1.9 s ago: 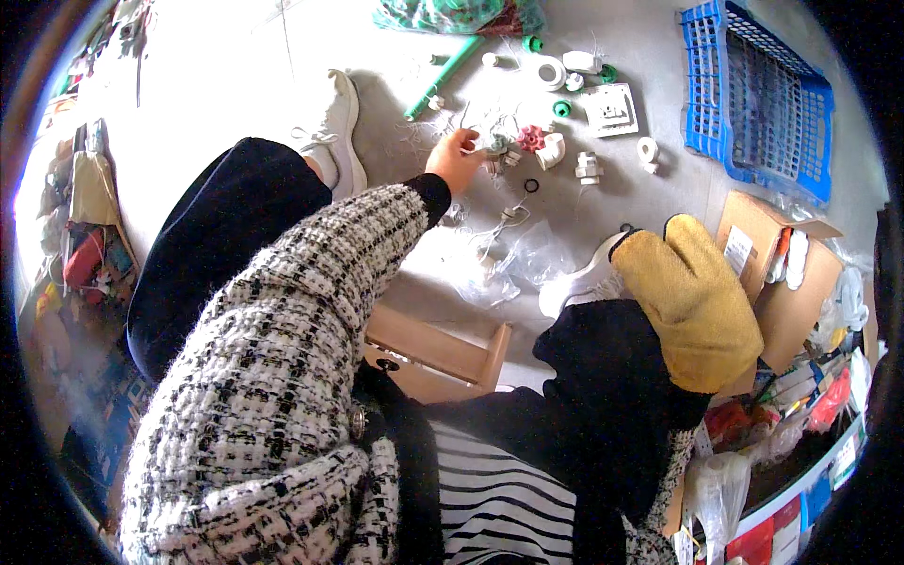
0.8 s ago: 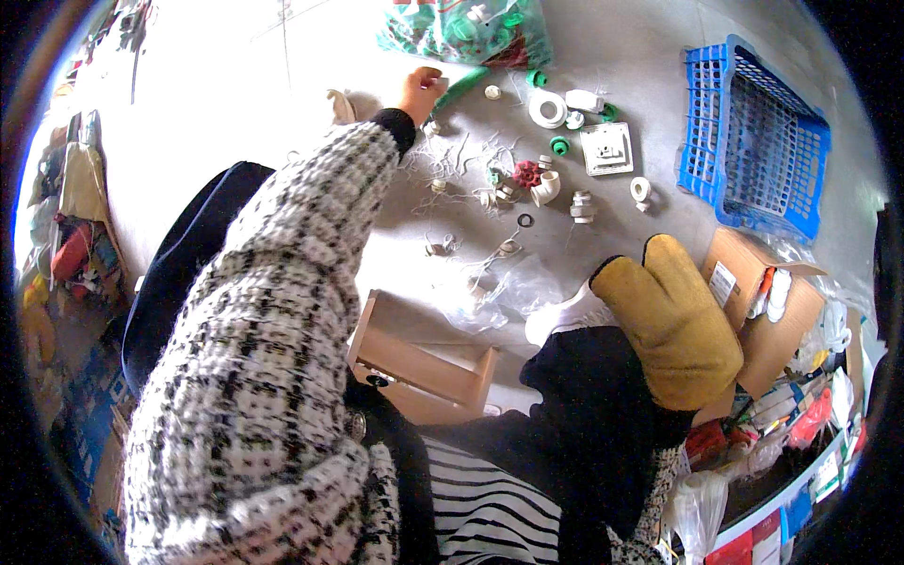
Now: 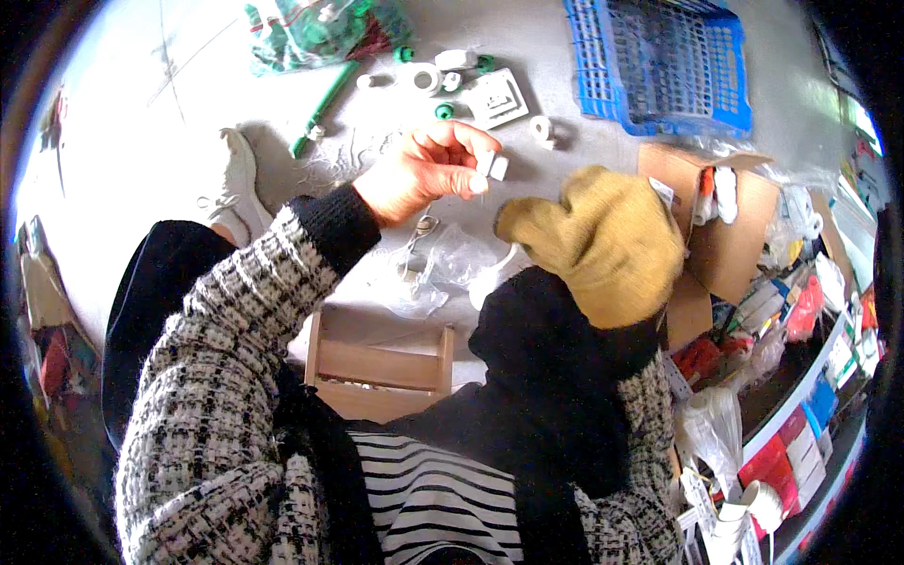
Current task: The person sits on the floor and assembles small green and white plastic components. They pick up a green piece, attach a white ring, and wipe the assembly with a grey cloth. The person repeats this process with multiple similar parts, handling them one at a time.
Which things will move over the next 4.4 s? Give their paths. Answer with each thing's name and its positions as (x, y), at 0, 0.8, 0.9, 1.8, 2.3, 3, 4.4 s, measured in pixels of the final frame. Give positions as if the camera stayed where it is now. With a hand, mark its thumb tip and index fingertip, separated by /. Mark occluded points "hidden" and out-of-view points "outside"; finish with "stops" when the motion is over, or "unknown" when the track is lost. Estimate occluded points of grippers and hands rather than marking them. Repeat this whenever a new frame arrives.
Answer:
yellow and grey cloth: (600, 243) (588, 235) (592, 236) (604, 278) (590, 233) (594, 246) (591, 255)
small white threaded plug: (489, 169) (595, 236) (606, 248) (609, 299) (607, 286) (604, 266) (722, 134)
left hand: (484, 180)/(494, 153) (582, 247)/(580, 225) (588, 259)/(588, 238) (583, 250)/(577, 282) (560, 223)/(577, 251) (554, 234)/(545, 257) (471, 177)/(461, 170)
right hand: (569, 221)/(568, 200) (604, 225)/(571, 199) (623, 232)/(594, 208) (565, 270)/(562, 237) (566, 255)/(586, 215) (603, 233)/(578, 210) (640, 284)/(638, 235)

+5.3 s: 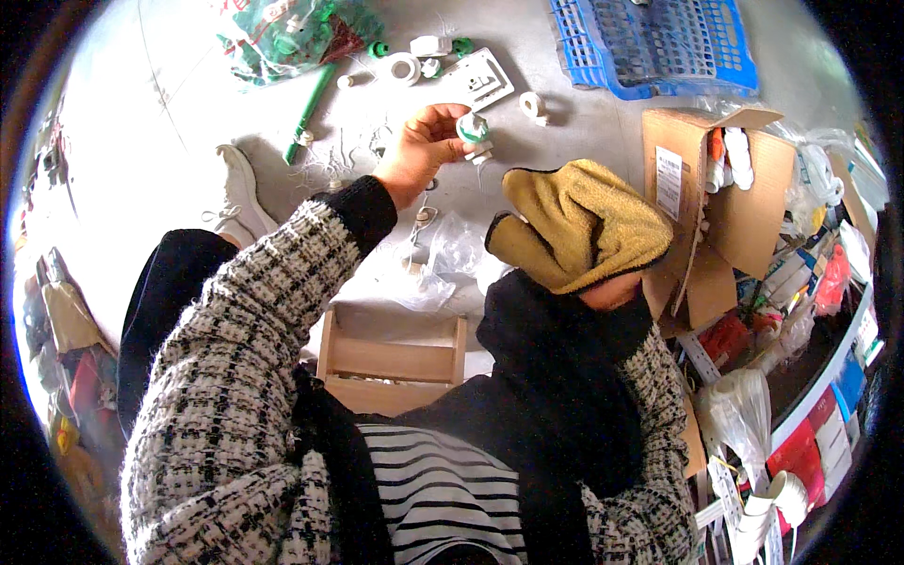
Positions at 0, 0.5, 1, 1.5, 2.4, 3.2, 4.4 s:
yellow and grey cloth: (582, 226) (570, 230) (520, 360) outside (268, 494) (285, 498) (205, 463)
green threaded plug: (472, 130) (499, 160) (443, 395) hidden outside outside outside
left hand: (469, 144)/(469, 115) (494, 178)/(494, 142) (518, 290)/(509, 229) unknown
right hand: (662, 217)/(624, 219) (609, 201)/(588, 192) (518, 323)/(514, 274) unknown

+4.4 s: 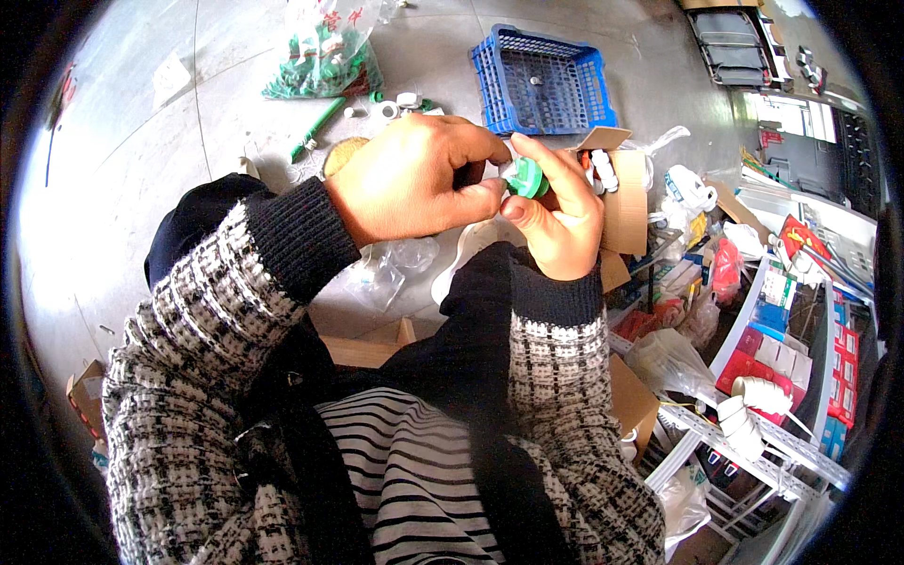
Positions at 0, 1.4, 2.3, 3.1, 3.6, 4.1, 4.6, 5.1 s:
yellow and grey cloth: (346, 158) (452, 172) (420, 229) (432, 222) (429, 202) (442, 210) (436, 215) (446, 214)
green threaded plug: (525, 177) (532, 182) (534, 167) (500, 158) (522, 148) (534, 146) (517, 147) (523, 158)
left hand: (488, 189)/(498, 159) (496, 186)/(512, 156) (498, 174)/(503, 150) (477, 174)/(477, 158) (484, 149)/(478, 148) (510, 165)/(506, 149) (502, 160)/(503, 151) (500, 148)/(496, 156)
right hand: (495, 208)/(519, 139) (526, 211)/(539, 151) (563, 179)/(530, 138) (504, 175)/(497, 143) (558, 156)/(523, 126) (575, 152)/(536, 116) (549, 155)/(514, 119) (560, 167)/(516, 129)

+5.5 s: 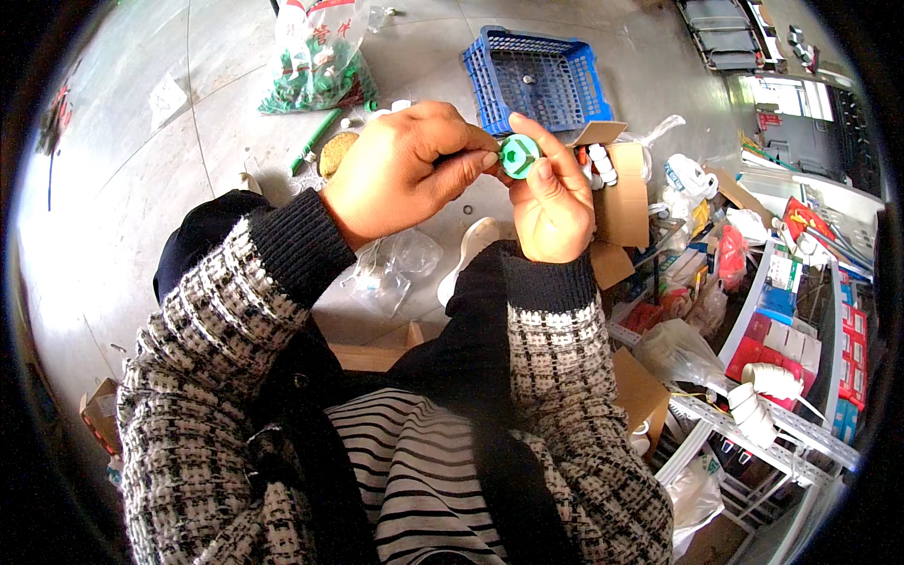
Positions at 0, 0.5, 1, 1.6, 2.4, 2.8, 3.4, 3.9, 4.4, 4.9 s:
yellow and grey cloth: (339, 155) (427, 226) (343, 155) (428, 202) (424, 228) (430, 213) (335, 163) (423, 227) (426, 213) (429, 244)
green threaded plug: (517, 155) (515, 172) (518, 159) (500, 159) (485, 150) (479, 149) (479, 162) (484, 149) (484, 159) (487, 158)
left hand: (481, 161)/(484, 154) (482, 171)/(476, 168) (483, 176)/(487, 159) (466, 140)/(465, 142) (487, 182)/(490, 135) (481, 168)/(485, 121) (472, 178)/(486, 135) (476, 166)/(495, 125) (468, 176)/(489, 139) (478, 158)/(497, 134)
right hand: (546, 159)/(515, 120) (547, 173)/(508, 135) (501, 186)/(515, 129) (486, 189)/(504, 132) (504, 179)/(513, 154) (504, 161)/(503, 148) (497, 170)/(496, 166) (537, 140)/(530, 139) (504, 166)/(503, 157) (531, 159)/(523, 135)

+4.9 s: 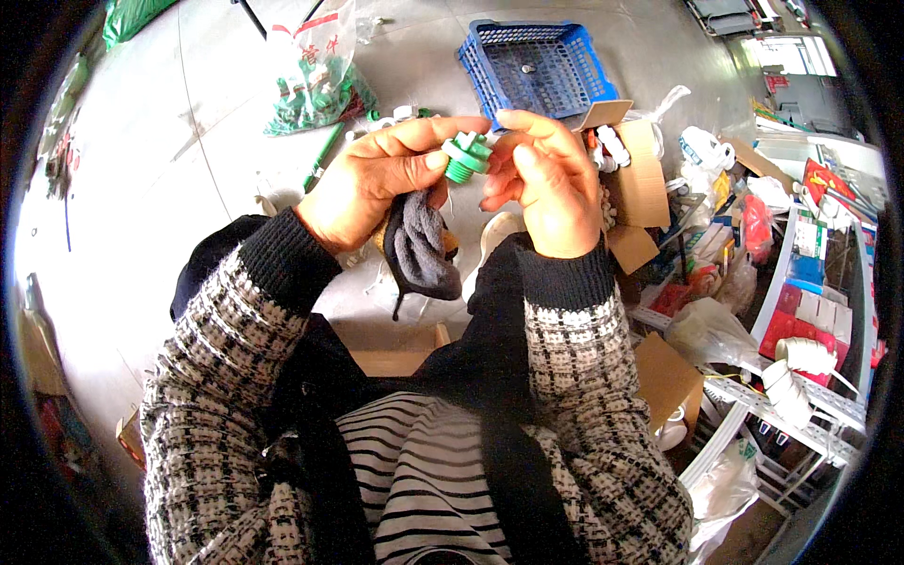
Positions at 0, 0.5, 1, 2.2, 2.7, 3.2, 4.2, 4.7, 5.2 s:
yellow and grey cloth: (420, 247) (425, 250) (385, 216) (512, 154) (508, 162) (458, 172) (561, 125) (464, 208) (454, 170)
green threaded plug: (466, 154) (457, 148) (405, 75) (385, 64) (463, 125) (458, 124) (447, 121) (470, 152) hidden
left hand: (452, 156)/(477, 128) (456, 136)/(480, 134) (358, 50)/(444, 66) (388, 72)/(409, 38) (450, 156)/(455, 114) (429, 145)/(427, 117) (434, 119)/(431, 111) (458, 147)/(451, 143) (422, 113)/(465, 105)
right hand: (513, 149)/(502, 126) (478, 167)/(489, 138) (426, 278)/(424, 164) (480, 136)/(482, 102) (484, 136)/(480, 113) (465, 139)/(463, 109) (631, 119)/(577, 81) (441, 149)/(447, 121) (459, 135)/(468, 122)

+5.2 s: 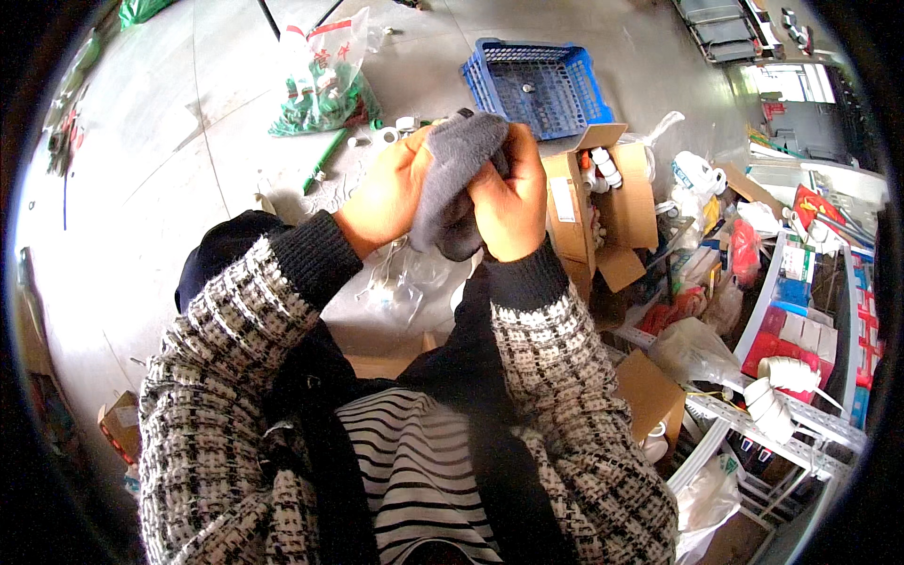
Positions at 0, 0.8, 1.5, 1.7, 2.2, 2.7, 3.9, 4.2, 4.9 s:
yellow and grey cloth: (459, 184) (453, 187) (459, 191) (490, 181) (569, 156) (517, 135) (535, 155) (541, 202) (483, 216)
green threaded plug: hidden hidden (444, 144) (448, 155) (321, 61) (288, 28) hidden hidden hidden
green threaded plug: (376, 123) (376, 123) (376, 123) (376, 123) (376, 123) (376, 123) hidden hidden (487, 115)
left hand: (434, 128)/(472, 124) (437, 140)/(460, 157) (447, 150)/(445, 177) (449, 147)/(424, 182) (326, 57)/(336, 76) (290, 35)/(280, 31) (374, 136)/(369, 137) (343, 149)/(342, 151) (474, 109)/(493, 98)
right hand: (466, 151)/(475, 140) (455, 166)/(462, 129) (468, 182)/(462, 144) (503, 166)/(498, 133) (530, 144)/(530, 130) (484, 158)/(477, 128) (534, 134)/(496, 151) (559, 164)/(520, 160) (480, 150)/(515, 105)

